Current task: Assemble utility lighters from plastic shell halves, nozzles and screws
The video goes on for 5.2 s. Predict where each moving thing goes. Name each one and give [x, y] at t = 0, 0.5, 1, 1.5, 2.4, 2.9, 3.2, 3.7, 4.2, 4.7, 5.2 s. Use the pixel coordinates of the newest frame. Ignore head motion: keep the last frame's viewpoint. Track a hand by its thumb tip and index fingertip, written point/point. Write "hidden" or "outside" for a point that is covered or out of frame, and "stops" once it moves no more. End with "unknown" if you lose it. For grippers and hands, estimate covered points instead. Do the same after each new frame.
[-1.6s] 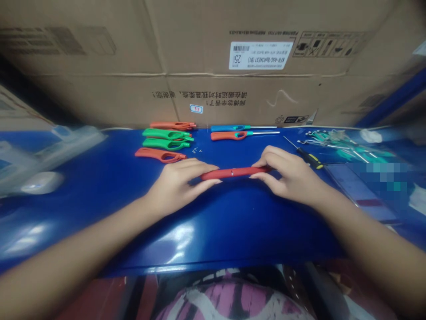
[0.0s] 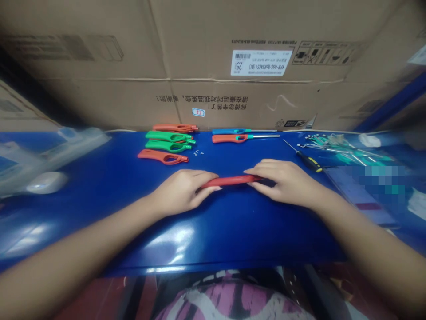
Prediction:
red utility lighter: [233, 180] [232, 187] [232, 188] [213, 171] [220, 186] [221, 192] [220, 194] [222, 193] [221, 192] [220, 184] [219, 188]
left hand: [219, 191]/[222, 181] [221, 199]/[227, 182] [220, 195]/[222, 191] [210, 179]/[208, 180] [219, 195]/[209, 200] [221, 201]/[208, 206] [223, 203]/[208, 208] [221, 201]/[211, 208] [221, 200]/[217, 204] [219, 191]/[220, 191] [221, 196]/[213, 201]
right hand: [250, 183]/[244, 177] [246, 188]/[243, 186] [248, 186]/[250, 188] [261, 169]/[258, 153] [244, 189]/[239, 183] [246, 192]/[242, 191] [244, 195]/[244, 197] [249, 191]/[241, 193] [247, 193]/[238, 192] [245, 186]/[240, 182] [249, 186]/[245, 189]

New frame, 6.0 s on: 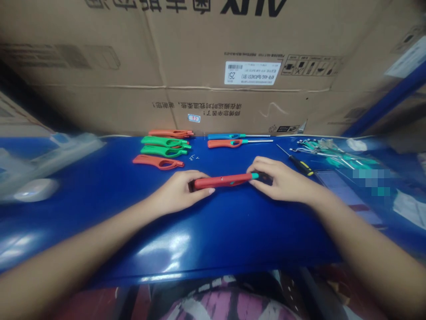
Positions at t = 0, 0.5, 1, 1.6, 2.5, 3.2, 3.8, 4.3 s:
red utility lighter: [224, 181] [226, 184] stops
black and yellow screwdriver: [298, 163] [298, 163] [298, 163] [264, 155] [209, 141] [251, 153] [246, 158] [248, 163]
tiny silver screw: hidden hidden hidden hidden hidden [210, 167] [206, 173] [216, 195]
left hand: [214, 190]/[212, 186] [217, 190]/[214, 187] [212, 192]/[217, 179] [207, 196]/[212, 185] [211, 200]/[215, 188] [207, 176]/[215, 173] [207, 172]/[210, 170] [212, 191]/[212, 194]

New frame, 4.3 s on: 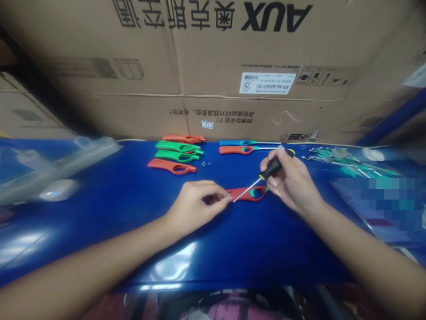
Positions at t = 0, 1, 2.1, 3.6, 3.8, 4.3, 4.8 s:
red utility lighter: [245, 194] [245, 194] [245, 194] [247, 203] [247, 203] stops
black and yellow screwdriver: [270, 171] [270, 171] [268, 172] [261, 178] [260, 179] [258, 178] [243, 176]
left hand: [229, 198]/[229, 201] [232, 203]/[230, 206] [234, 210]/[232, 214] [240, 219]/[242, 199] stops
right hand: [278, 147]/[271, 159] [270, 157]/[274, 160] [259, 182]/[274, 152] [252, 193]/[271, 158] [252, 193]/[270, 159] [253, 193]/[266, 156] [244, 179]/[230, 151]

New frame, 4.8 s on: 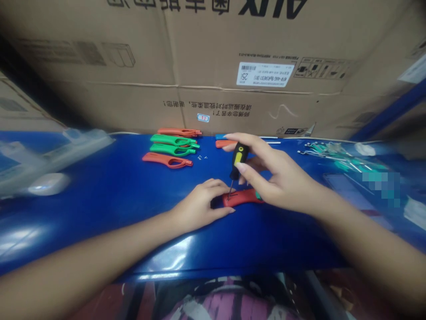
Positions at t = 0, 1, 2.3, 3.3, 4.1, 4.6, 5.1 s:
black and yellow screwdriver: [237, 166] [242, 168] [241, 169] [240, 169] [242, 170] [245, 170] [241, 172]
right hand: [240, 171]/[225, 143] [244, 165]/[232, 144] [241, 173]/[231, 147] [248, 170]/[232, 144] [242, 174]/[232, 153] [240, 175]/[234, 151] [245, 171]/[232, 147]

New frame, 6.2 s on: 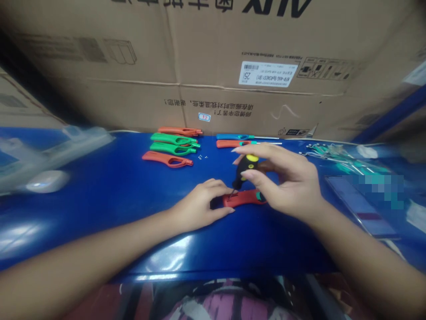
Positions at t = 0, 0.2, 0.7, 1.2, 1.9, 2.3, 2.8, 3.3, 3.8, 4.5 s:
red utility lighter: [246, 196] [245, 198] [246, 197] [246, 198] [242, 198] [237, 194] [229, 162] [235, 134] [237, 133] [241, 133]
black and yellow screwdriver: [243, 172] [243, 172] [243, 174] [243, 174] [260, 170] [309, 150] [301, 161] [299, 156] [299, 151] [294, 152]
left hand: [234, 211]/[238, 195] [234, 210]/[237, 197] [233, 211]/[238, 195] [233, 210]/[238, 196] [232, 208]/[236, 198] [225, 206]/[228, 190] [218, 168]/[218, 163] [228, 138]/[229, 136] [228, 134]/[231, 131] [236, 138]/[238, 135]
right hand: [245, 172]/[235, 152] [240, 174]/[235, 154] [245, 174]/[229, 154] [247, 179]/[228, 162] [248, 174]/[235, 157] [296, 153]/[301, 148] [302, 177]/[296, 170] [300, 172]/[295, 164] [301, 174]/[293, 160] [300, 167]/[290, 158]

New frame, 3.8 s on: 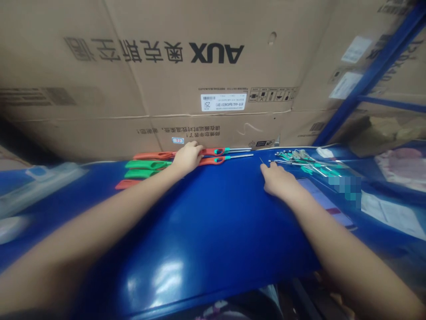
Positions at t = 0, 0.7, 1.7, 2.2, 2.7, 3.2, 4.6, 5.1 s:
black and yellow screwdriver: [262, 163] [260, 163] hidden hidden [264, 175] stops
orange lighter shell half: [128, 183] [128, 183] [128, 183] [128, 183] [146, 192] [206, 219] [209, 182] [207, 222]
orange lighter shell half: [127, 186] [127, 186] [127, 186] [127, 186] [143, 196] [202, 225] [203, 206] [201, 203]
left hand: [202, 154]/[205, 151] [209, 157]/[212, 154] [216, 162]/[212, 151] [168, 178]/[164, 173] [151, 199]/[150, 201] [213, 232]/[211, 226] [197, 212]/[198, 193] [199, 212]/[199, 191]
right hand: [270, 183]/[263, 170] [269, 176]/[261, 168] [260, 171]/[257, 166] [236, 170]/[243, 179] [230, 176]/[236, 186] [213, 228]/[215, 227] [228, 182]/[235, 191] [227, 214]/[243, 213]

